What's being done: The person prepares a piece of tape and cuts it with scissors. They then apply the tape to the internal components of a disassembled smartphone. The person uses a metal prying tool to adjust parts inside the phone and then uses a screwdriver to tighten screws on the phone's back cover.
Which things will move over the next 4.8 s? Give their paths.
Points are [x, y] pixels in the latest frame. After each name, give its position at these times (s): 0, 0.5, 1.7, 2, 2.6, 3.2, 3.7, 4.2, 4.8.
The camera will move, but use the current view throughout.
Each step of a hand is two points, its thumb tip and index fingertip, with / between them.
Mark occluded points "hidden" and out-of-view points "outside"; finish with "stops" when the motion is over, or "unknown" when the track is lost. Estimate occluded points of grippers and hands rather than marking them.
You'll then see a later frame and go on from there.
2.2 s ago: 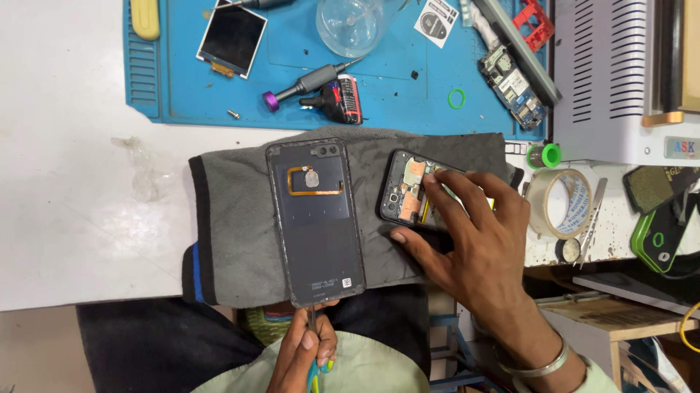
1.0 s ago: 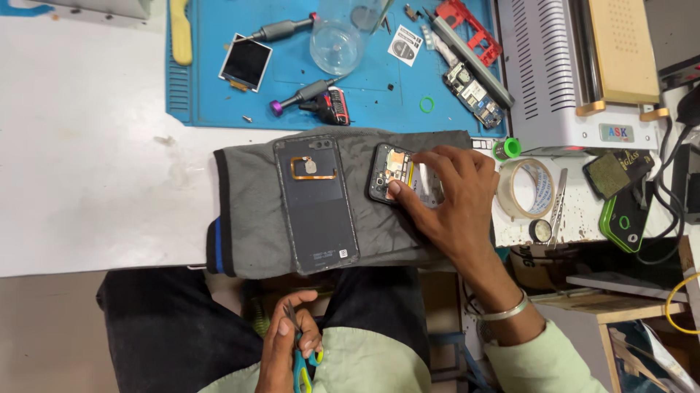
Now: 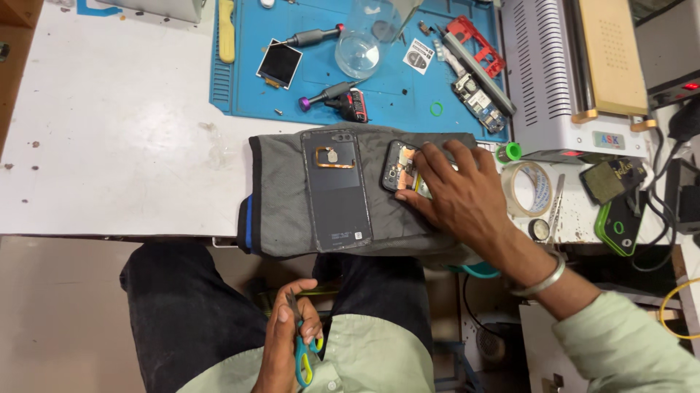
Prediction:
teal and yellow scissors: [300, 341] [284, 348] [274, 355] [276, 357] [291, 372] [339, 313] [285, 332] [307, 153] [327, 140]
opened smartphone with exposed battery: [424, 175] [425, 179] [429, 181] [425, 181] [423, 188] [432, 196] [432, 196] [407, 174] [402, 170]
small piece of clear tape: hidden hidden hidden hidden hidden [363, 317] [431, 231] [416, 159] [408, 161]
left hand: [283, 302]/[313, 286] [264, 318]/[296, 294] [239, 329]/[280, 297] [240, 330]/[282, 296] [257, 331]/[304, 302] [361, 319]/[359, 275] [312, 288]/[324, 269] [381, 165]/[386, 148] [397, 157]/[400, 143]
right hand: [401, 195]/[421, 153] [419, 185]/[419, 152] [426, 196]/[419, 162] [416, 208]/[411, 163] [409, 219]/[420, 162] [368, 325]/[372, 314] [433, 234]/[441, 231] [416, 164]/[422, 161] [411, 170]/[412, 162]

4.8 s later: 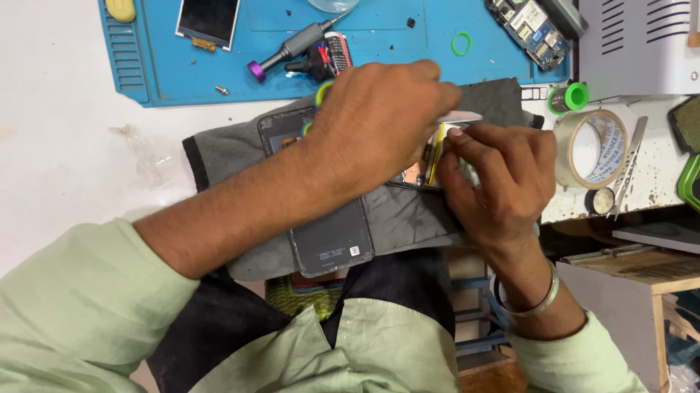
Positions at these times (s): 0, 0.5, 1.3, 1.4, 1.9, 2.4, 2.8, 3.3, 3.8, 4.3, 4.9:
teal and yellow scissors: [324, 107] [310, 89] [309, 104] [308, 105] [312, 109] [312, 111] [311, 109] [315, 101] [312, 103] [314, 99] [302, 108]
opened smartphone with exposed battery: [441, 156] [441, 161] [444, 162] [444, 162] [442, 163] [440, 165] [440, 165] [448, 165] [455, 167] stops
small piece of clear tape: [448, 131] [443, 138] [441, 151] [449, 147] [452, 141] [447, 141] [444, 140] [441, 142] [438, 133] hidden hidden
left hand: [431, 125]/[437, 104] [412, 116]/[411, 107] [397, 122]/[407, 109] [395, 123]/[407, 109] [411, 128]/[411, 114] [413, 135]/[420, 121] [410, 139]/[424, 131] [410, 146]/[409, 139] [409, 158]/[412, 143] [404, 154]/[411, 141] [394, 155]/[418, 131]
right hand: [452, 143]/[456, 136] [454, 146]/[455, 138] [451, 148]/[459, 143] [458, 146]/[467, 145] [455, 143]/[462, 142] [451, 147]/[456, 144] [451, 153]/[455, 142] [462, 185]/[444, 158] [436, 177]/[447, 133] [429, 177]/[476, 118] [402, 188]/[443, 124]

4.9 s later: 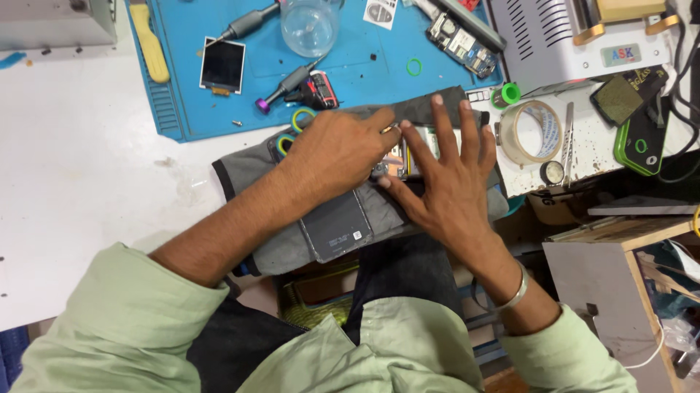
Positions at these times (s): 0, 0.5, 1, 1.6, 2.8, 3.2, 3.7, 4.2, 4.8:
teal and yellow scissors: [299, 130] [301, 128] [299, 132] [296, 134] [294, 152] [299, 162] stops
long metal tweezers: [568, 144] [568, 144] [568, 144] [568, 144] [606, 127] [489, 90] [479, 103] [478, 105] [477, 111]
left hand: [374, 154]/[389, 133] [375, 157]/[382, 138] [374, 159]/[378, 142] [375, 159]/[379, 143] [368, 160]/[390, 133] [379, 169]/[392, 138] [383, 168]/[394, 132] stops
right hand: [385, 179]/[406, 126] [385, 180]/[403, 132] [384, 182]/[400, 129] [387, 179]/[402, 129] [607, 120]/[599, 118] [462, 97]/[487, 82] [450, 106]/[473, 94] [435, 112]/[465, 85] [433, 117]/[463, 91]

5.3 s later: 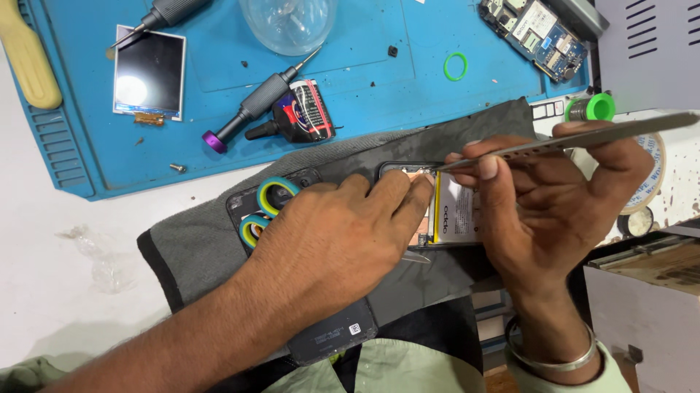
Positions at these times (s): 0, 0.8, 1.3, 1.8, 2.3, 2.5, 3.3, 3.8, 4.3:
long metal tweezers: [569, 141] [553, 154] [547, 178] [549, 183] [540, 179] [564, 173] [547, 168] [570, 165] [582, 171]
left hand: [393, 225]/[414, 177] [390, 229]/[410, 180] [391, 230]/[409, 184] [393, 231]/[411, 184] [392, 230]/[412, 184] [391, 230]/[414, 182] [386, 229]/[411, 178] [384, 226]/[412, 178] [377, 231]/[418, 173]
right hand: [491, 152]/[563, 134] [476, 160]/[546, 149] [476, 169]/[547, 153] [477, 175]/[543, 161] [470, 173]/[535, 157] [482, 167]/[544, 144] [476, 166]/[538, 139] [486, 168]/[542, 136] [493, 170]/[551, 141]

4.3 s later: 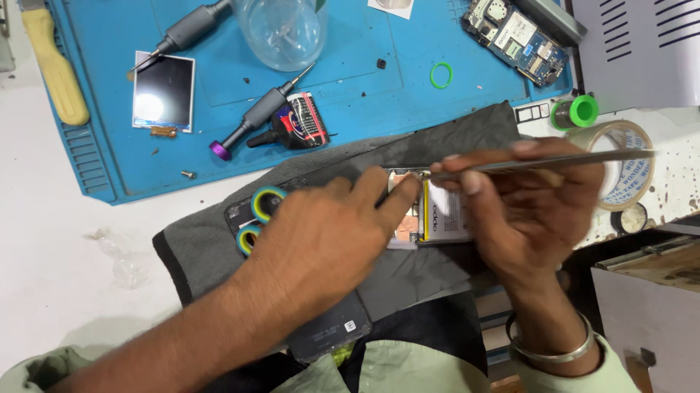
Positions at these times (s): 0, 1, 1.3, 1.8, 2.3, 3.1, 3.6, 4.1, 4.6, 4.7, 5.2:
teal and yellow scissors: [262, 222] [255, 213] [257, 211] [259, 206] [258, 207] [259, 200] [259, 198] [260, 198] [262, 197] [262, 196] [391, 121]
opened smartphone with exposed battery: [440, 206] [437, 209] [436, 209] [442, 209] [439, 207] [438, 208] [434, 211] [432, 209] [428, 206] [429, 207] [468, 208]
long metal tweezers: [541, 164] [539, 198] [522, 204] [554, 177] [535, 187] [541, 183] [517, 179] [530, 172] [510, 166] [505, 160] [686, 173]
left hand: [369, 230]/[405, 174] [362, 220]/[407, 172] [368, 221]/[408, 174] [364, 216]/[409, 170] [365, 216]/[409, 169] [358, 214]/[414, 174] [356, 214]/[411, 173] [356, 211]/[416, 171] [351, 214]/[402, 171] [353, 216]/[404, 171] [413, 171]/[410, 148]
right hand: [473, 169]/[521, 139] [466, 189]/[526, 171] [457, 194]/[499, 177] [488, 176]/[517, 160] [469, 180]/[506, 164] [472, 177]/[502, 163] [457, 181]/[475, 169] [465, 177]/[481, 163] [449, 178]/[462, 164] [453, 174]/[468, 159] outside

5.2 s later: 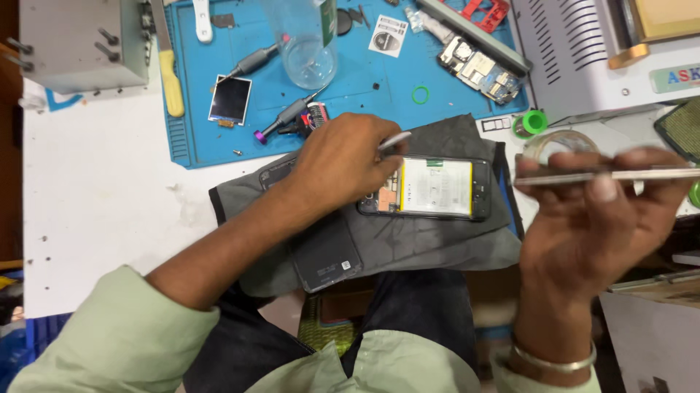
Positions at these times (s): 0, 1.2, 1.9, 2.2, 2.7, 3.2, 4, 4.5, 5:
teal and yellow scissors: [390, 142] [217, 158] [226, 144] [224, 155] [224, 155] [224, 155] [224, 155] hidden hidden
opened smartphone with exposed battery: [424, 188] [424, 188] [424, 188] [424, 188] [424, 188] [429, 179] outside outside outside
long metal tweezers: [612, 176] [429, 97] [433, 103] [433, 103] [433, 103] [433, 103] [433, 103] hidden hidden
left hand: [395, 165]/[394, 150] [228, 170]/[195, 151] [234, 156]/[219, 144] [209, 161]/[202, 136] [180, 173]/[176, 151] [152, 167]/[149, 153] [143, 182]/[153, 172] unknown
right hand: [592, 178]/[616, 168] [440, 129]/[439, 103] [334, 278]/[348, 245] [344, 275]/[352, 244] [414, 220]/[418, 183] [425, 209]/[424, 131] outside/[57, 190] outside outside

